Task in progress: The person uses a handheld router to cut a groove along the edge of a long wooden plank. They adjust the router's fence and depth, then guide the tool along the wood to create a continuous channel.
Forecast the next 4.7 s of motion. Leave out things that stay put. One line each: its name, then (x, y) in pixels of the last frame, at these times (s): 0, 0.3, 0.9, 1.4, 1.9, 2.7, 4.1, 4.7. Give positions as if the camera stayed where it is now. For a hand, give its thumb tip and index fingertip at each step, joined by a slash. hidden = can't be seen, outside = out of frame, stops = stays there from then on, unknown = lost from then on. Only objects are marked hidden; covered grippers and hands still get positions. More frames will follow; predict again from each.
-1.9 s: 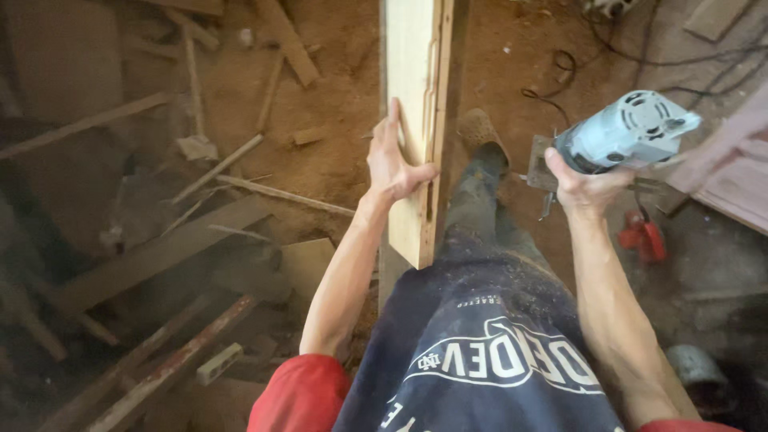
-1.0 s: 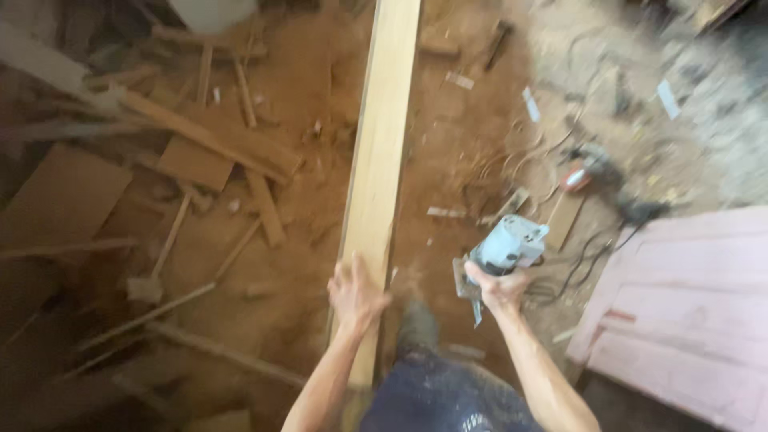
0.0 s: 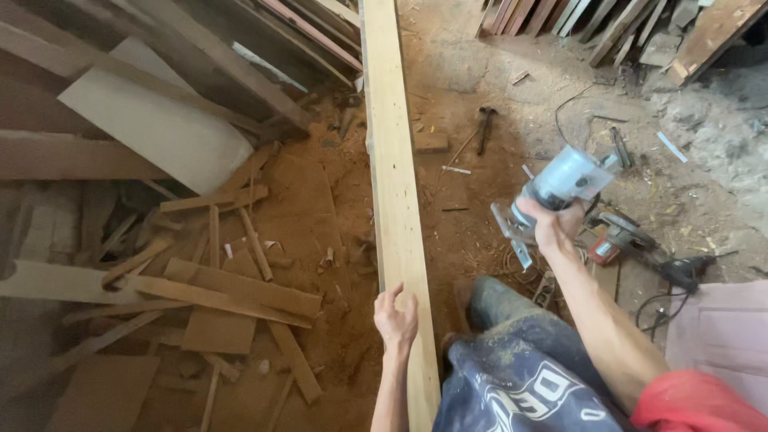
light blue handheld router: (559, 188) (537, 109) outside outside outside outside outside (420, 4)
long pale wooden plank: (396, 198) (396, 198) (375, 108) (396, 120) (423, 151) (421, 131) (422, 133) (422, 140)
left hand: (411, 293)/(401, 281) (399, 205)/(386, 195) (404, 61)/(379, 42) (397, 50)/(376, 46) (379, 15)/(375, 15) (377, 0)/(373, 1) stops
right hand: (525, 200)/(546, 184) (506, 121)/(529, 106) outside outside outside (398, 3)/outside outside (398, 20)/outside

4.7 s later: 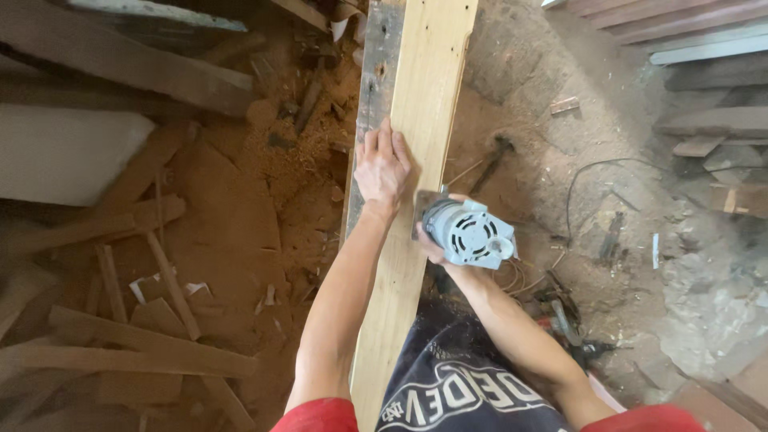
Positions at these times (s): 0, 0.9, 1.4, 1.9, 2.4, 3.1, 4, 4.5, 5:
light blue handheld router: (466, 233) (495, 59) (456, 217) (473, 116) (490, 12) (461, 188) outside (495, 9) (463, 143)
long pale wooden plank: (406, 216) (409, 221) (401, 205) (411, 176) (411, 173) (405, 167) (412, 160) (411, 169) (413, 162)
left hand: (397, 135)/(387, 118) (399, 132)/(385, 115) (402, 72)/(386, 55) (409, 72)/(389, 54) (412, 71)/(388, 52) (411, 74)/(387, 54) (415, 76)/(389, 54) (414, 67)/(388, 55) (415, 70)/(392, 53)
right hand: (419, 223)/(455, 197) (445, 70)/(496, 44) (424, 201)/(455, 177) (444, 104)/(469, 84) (468, 21)/(485, 1) (468, 151)/(447, 153) outside (452, 25)/(483, 0) (433, 102)/(457, 77)

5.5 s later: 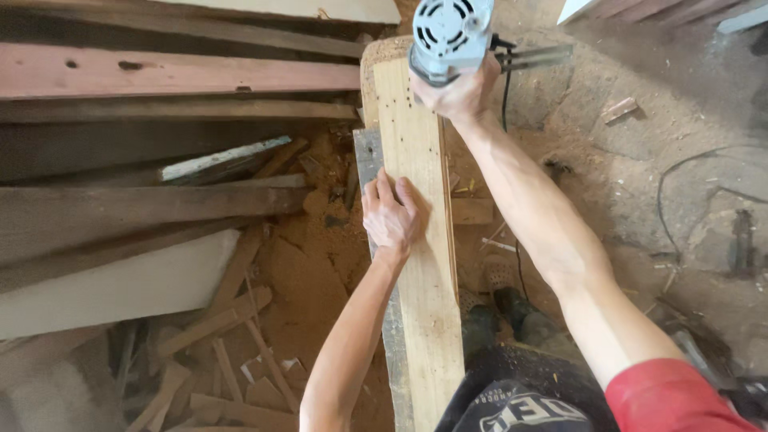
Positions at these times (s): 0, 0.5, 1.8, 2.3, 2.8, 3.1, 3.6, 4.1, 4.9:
light blue handheld router: (451, 36) hidden (460, 136) (473, 297) (455, 129) (469, 285) (432, 104) (474, 382) (479, 274)
long pale wooden plank: (424, 246) (425, 276) (426, 287) (419, 273) (424, 277) (417, 270) (423, 270) (425, 334) (439, 383)
left hand: (401, 179)/(381, 168) (400, 179)/(383, 170) (401, 175)/(379, 162) (399, 178)/(380, 166) (400, 174)/(377, 162) (399, 178)/(378, 165) (394, 174)/(377, 162) (403, 260)/(385, 246) (415, 351)/(403, 338)

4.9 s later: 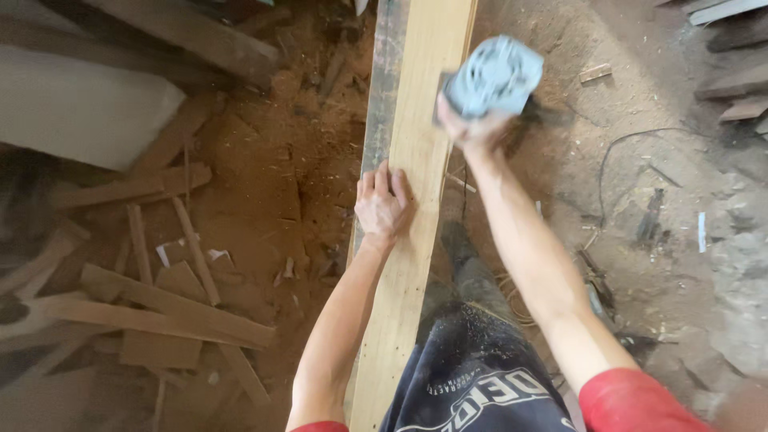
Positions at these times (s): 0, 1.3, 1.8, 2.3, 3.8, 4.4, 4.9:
light blue handheld router: (492, 82) (486, 167) (498, 107) (498, 49) (486, 177) (469, 133) (486, 22)
long pale wooden plank: (414, 210) (413, 224) (407, 237) (411, 234) (406, 209) (414, 192) (413, 196)
left hand: (398, 171)/(387, 159) (401, 167)/(387, 156) (400, 165)/(385, 152) (398, 162)/(388, 152) (406, 139)/(383, 127) stops
right hand: (440, 83)/(487, 56) (438, 169)/(474, 140) (446, 120)/(495, 94) (463, 57)/(494, 29) (477, 199)/(492, 152) (434, 128)/(449, 107) (456, 20)/(479, 0)

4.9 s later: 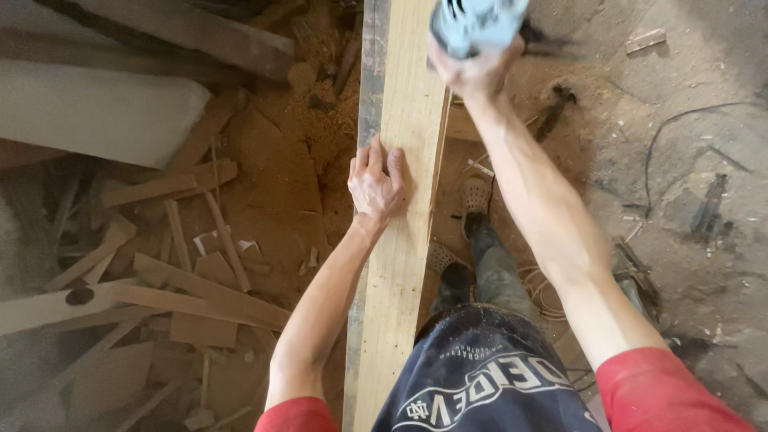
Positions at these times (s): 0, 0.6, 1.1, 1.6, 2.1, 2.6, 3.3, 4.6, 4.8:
light blue handheld router: (475, 24) (475, 106) (477, 86) (436, 298) (463, 213) (460, 285) (441, 287) (526, 227) (507, 230)
long pale wooden plank: (404, 210) (409, 202) (402, 252) (401, 266) (404, 274) (405, 276) (399, 264) (388, 223) (384, 216)
left hand: (397, 152)/(377, 137) (395, 152)/(377, 136) (394, 150)/(376, 134) (385, 199)/(372, 184) (384, 198)/(371, 181) (384, 194)/(371, 179) (383, 201)/(370, 183) (402, 303)/(365, 241) (395, 304)/(359, 240)
right hand: (443, 25)/(466, 1) (422, 94)/(446, 67) (423, 113)/(455, 78) (399, 281)/(425, 257) (415, 214)/(453, 191) (410, 287)/(443, 254) (403, 275)/(429, 252) (485, 247)/(502, 227) (469, 253)/(480, 234)

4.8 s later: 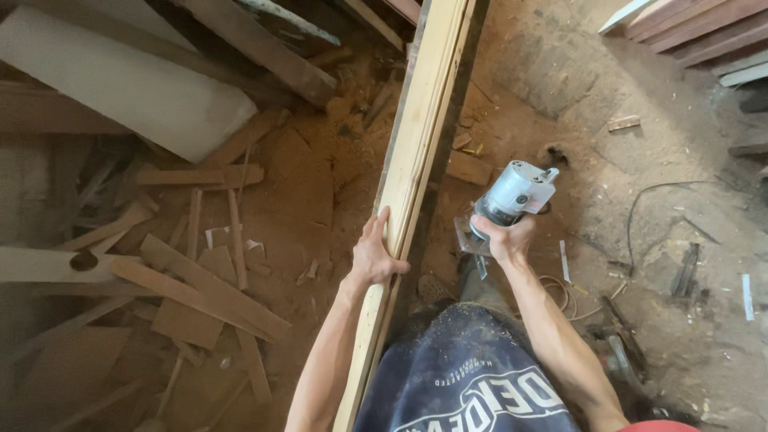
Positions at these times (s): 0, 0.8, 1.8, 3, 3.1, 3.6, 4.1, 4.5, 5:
light blue handheld router: (511, 200) (509, 233) (486, 282) (473, 356) (469, 356) (492, 308) (471, 353) (469, 363) (475, 353)
long pale wooden plank: (403, 198) (394, 230) outside stops
left hand: (405, 268)/(383, 206) (403, 269)/(381, 207) (476, 248)/(469, 227) (429, 341)/(476, 308) (434, 351)/(475, 313) (502, 363)/(472, 299) (495, 381)/(457, 330) (491, 388)/(460, 341) (491, 378)/(469, 329)
right hand: (478, 217)/(488, 205) (476, 249)/(490, 234) (473, 317)/(472, 291) (457, 319)/(449, 325) (460, 317)/(449, 321) (517, 267)/(515, 281) (517, 318)/(514, 312) (515, 331)/(510, 324) (550, 331)/(537, 321)

